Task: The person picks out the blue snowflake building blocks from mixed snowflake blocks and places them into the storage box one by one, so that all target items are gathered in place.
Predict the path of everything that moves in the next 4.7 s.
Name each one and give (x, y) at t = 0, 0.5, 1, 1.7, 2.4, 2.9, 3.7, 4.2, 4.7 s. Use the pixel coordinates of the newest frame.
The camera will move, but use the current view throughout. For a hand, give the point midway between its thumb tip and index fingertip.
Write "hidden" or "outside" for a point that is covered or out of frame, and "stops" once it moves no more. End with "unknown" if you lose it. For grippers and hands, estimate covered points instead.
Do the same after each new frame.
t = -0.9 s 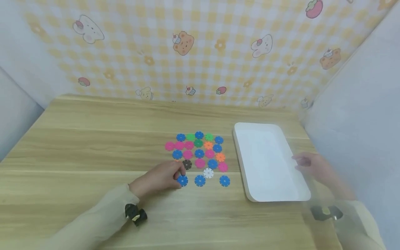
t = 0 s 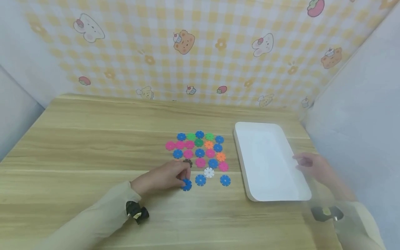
blue snowflake block: (187, 185) (203, 181) (237, 166) (257, 170) (251, 170) stops
left hand: (184, 184) (201, 178) (237, 162) (260, 165) (253, 167) (251, 169) (254, 166) (248, 162) (227, 174)

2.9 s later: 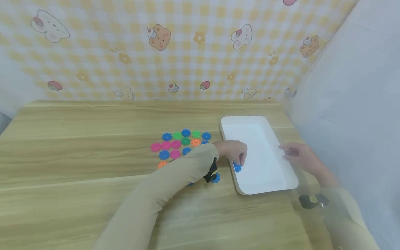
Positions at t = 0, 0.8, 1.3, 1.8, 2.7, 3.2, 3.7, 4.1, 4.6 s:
blue snowflake block: (216, 178) (216, 178) (216, 178) (216, 178) (215, 178) (216, 179) (220, 173) (235, 157) (239, 155)
left hand: (239, 164) (241, 160) (234, 157) (215, 172) (209, 178) (212, 179) (219, 172) (234, 156) (241, 152)

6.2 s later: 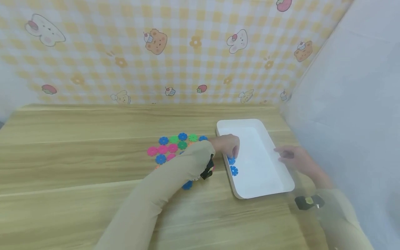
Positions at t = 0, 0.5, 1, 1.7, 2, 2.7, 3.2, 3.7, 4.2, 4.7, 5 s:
blue snowflake block: (203, 138) (203, 138) (203, 138) (203, 138) (205, 140) (205, 140) (211, 138) (231, 145) (230, 148) stops
left hand: (231, 157) (234, 154) (221, 144) (200, 139) (202, 140) (202, 139) (209, 135) (230, 141) (230, 145) (227, 146) (226, 147)

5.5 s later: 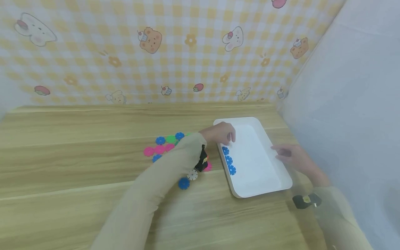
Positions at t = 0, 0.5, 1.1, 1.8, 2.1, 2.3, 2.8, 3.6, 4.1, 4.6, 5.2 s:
blue snowflake block: (199, 148) (199, 148) (199, 148) (201, 147) (201, 146) (201, 147) (212, 140) (227, 137) (224, 141) stops
left hand: (229, 143) (209, 136) (199, 147) (198, 146) (198, 146) (198, 145) (210, 137) (227, 133) (224, 135) stops

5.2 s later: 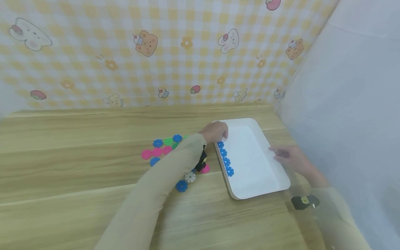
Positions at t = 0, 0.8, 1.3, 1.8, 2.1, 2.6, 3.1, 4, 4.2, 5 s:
blue snowflake block: (177, 138) (177, 138) (177, 138) (176, 138) (177, 138) (182, 137) (205, 137) (220, 132) (218, 135) (218, 137)
left hand: (222, 138) (191, 127) (173, 137) (173, 139) (173, 138) (180, 133) (205, 133) (221, 128) (220, 130) (217, 132)

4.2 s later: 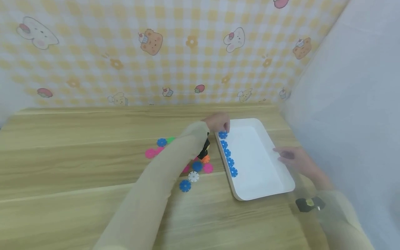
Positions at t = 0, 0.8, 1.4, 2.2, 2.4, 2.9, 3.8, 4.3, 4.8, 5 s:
left hand: (224, 130) (222, 132) (222, 133) (227, 134) (227, 135) (214, 139) (196, 165) stops

